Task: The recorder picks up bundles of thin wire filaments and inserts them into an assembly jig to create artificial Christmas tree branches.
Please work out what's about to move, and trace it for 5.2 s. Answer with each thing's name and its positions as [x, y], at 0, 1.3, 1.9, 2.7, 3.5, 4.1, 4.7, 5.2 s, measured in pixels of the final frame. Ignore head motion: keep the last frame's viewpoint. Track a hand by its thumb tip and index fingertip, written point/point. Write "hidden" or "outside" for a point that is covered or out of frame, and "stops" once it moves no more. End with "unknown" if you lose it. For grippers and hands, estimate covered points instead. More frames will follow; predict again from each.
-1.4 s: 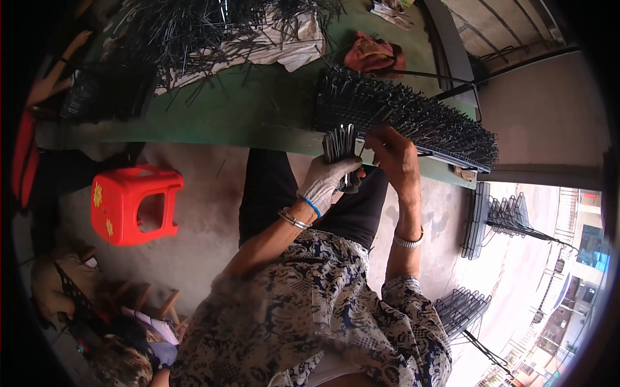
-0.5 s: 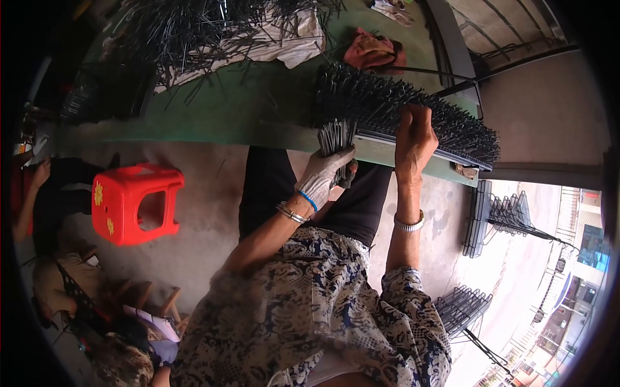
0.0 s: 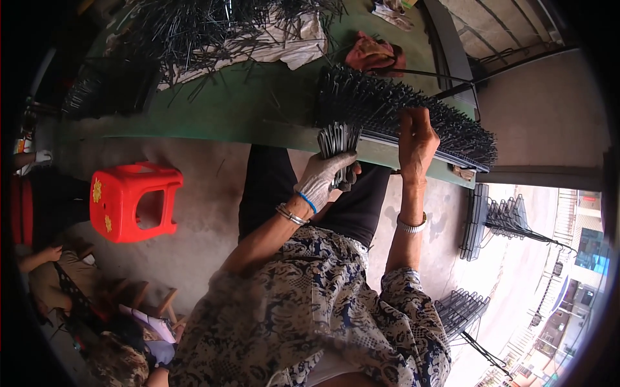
bundle of thin dark wires: [340, 150] [328, 147] [321, 144] [323, 147] [330, 153] [335, 157] stops
left hand: [353, 153]/[355, 160] [342, 149]/[343, 152] [334, 145]/[335, 150] [334, 150]/[336, 154] [345, 156]/[345, 156] [349, 163]/[349, 161] [350, 158]/[348, 158] [349, 165]/[348, 164]
right hand: [407, 114]/[408, 113] [357, 127]/[355, 129] [377, 81]/[378, 79] [353, 91]/[354, 85] [353, 135]/[351, 133] [366, 144]/[364, 145] [375, 146]/[373, 145] [370, 150]/[368, 150]

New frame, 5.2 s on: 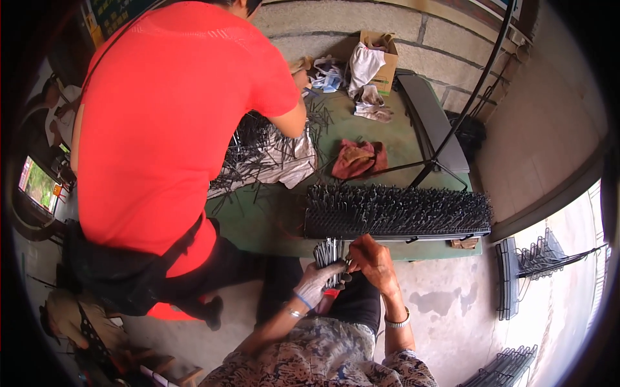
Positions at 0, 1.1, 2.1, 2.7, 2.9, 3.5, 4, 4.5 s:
right hand: [354, 250]/[354, 250] [385, 237]/[384, 238] [372, 241]/[371, 242] [364, 248]/[364, 250] [364, 249]/[363, 249] [368, 203]/[367, 200] [351, 196]/[350, 195] [346, 198]/[345, 196]

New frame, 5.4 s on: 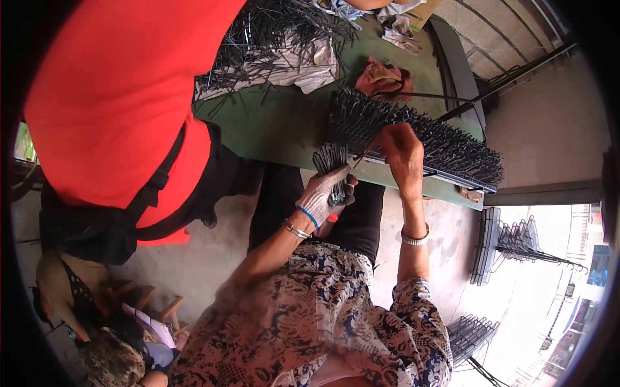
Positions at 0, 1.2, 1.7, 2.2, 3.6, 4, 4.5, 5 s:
left hand: [346, 168]/[350, 172] [348, 167]/[352, 168] [350, 154]/[354, 159] [341, 154]/[346, 159] [347, 163]/[351, 170] [349, 164]/[353, 170] stops
right hand: [380, 138]/[379, 138] [358, 151]/[357, 148] [410, 133]/[409, 134] [397, 149]/[396, 150] [391, 115]/[390, 112] [379, 120]/[378, 116] [369, 154]/[365, 149] [380, 148]/[380, 149]

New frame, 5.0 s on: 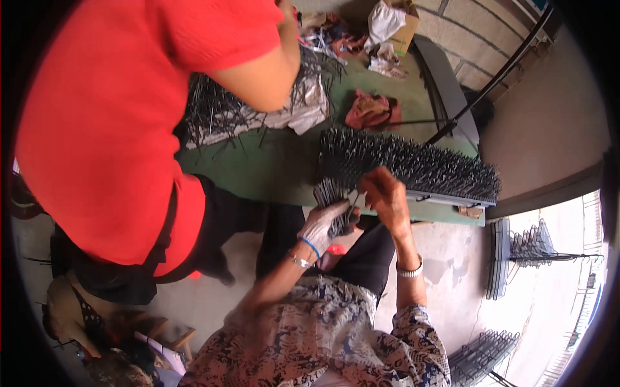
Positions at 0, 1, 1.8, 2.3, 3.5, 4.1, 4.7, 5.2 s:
right hand: [366, 181]/[366, 182] [365, 164]/[365, 162] [386, 150]/[387, 149] [379, 152]/[380, 150] [391, 155]/[390, 154] [378, 154]/[378, 151] [372, 159]/[373, 158] [359, 189]/[361, 188]

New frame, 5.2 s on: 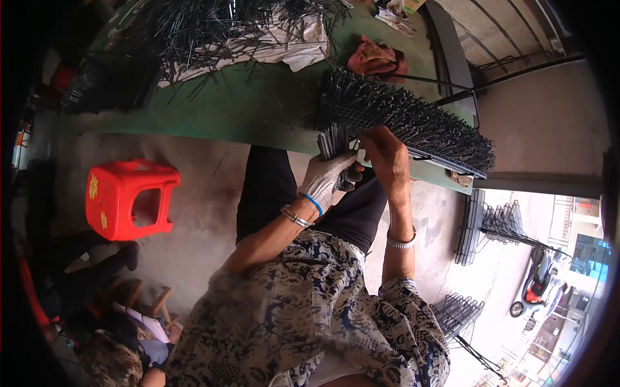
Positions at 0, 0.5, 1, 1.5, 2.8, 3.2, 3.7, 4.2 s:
right hand: [366, 139]/[366, 137] [407, 111]/[409, 110] [403, 113]/[405, 113] [387, 112]/[387, 111] [398, 112]/[398, 110] [385, 120]/[387, 116] [412, 127]/[409, 128] [403, 123]/[402, 120]

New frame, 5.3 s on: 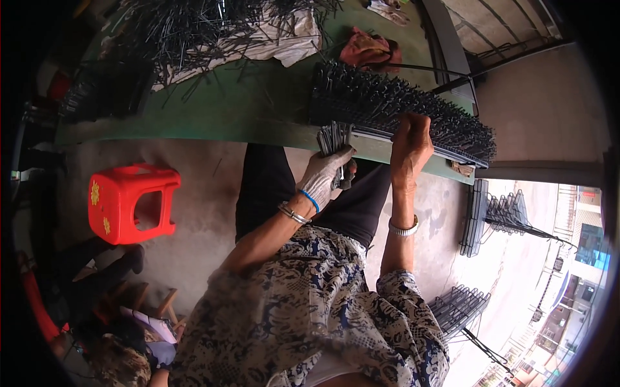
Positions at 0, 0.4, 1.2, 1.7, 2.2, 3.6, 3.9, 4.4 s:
bundle of thin dark wires: [337, 148] [338, 150] [316, 153] [299, 149] [300, 145] stops
left hand: [351, 148]/[351, 155] [353, 151]/[354, 156] [330, 150]/[335, 151] [313, 143]/[319, 149] [313, 144]/[317, 146] [311, 143]/[316, 146] [314, 143]/[319, 143] [311, 139]/[315, 142]
right hand: [405, 118]/[406, 117] [390, 115]/[390, 112] [373, 118]/[371, 116] [352, 73]/[350, 71] [341, 69]/[342, 64] [335, 81]/[337, 73] [320, 127]/[319, 129] [335, 113]/[334, 114]

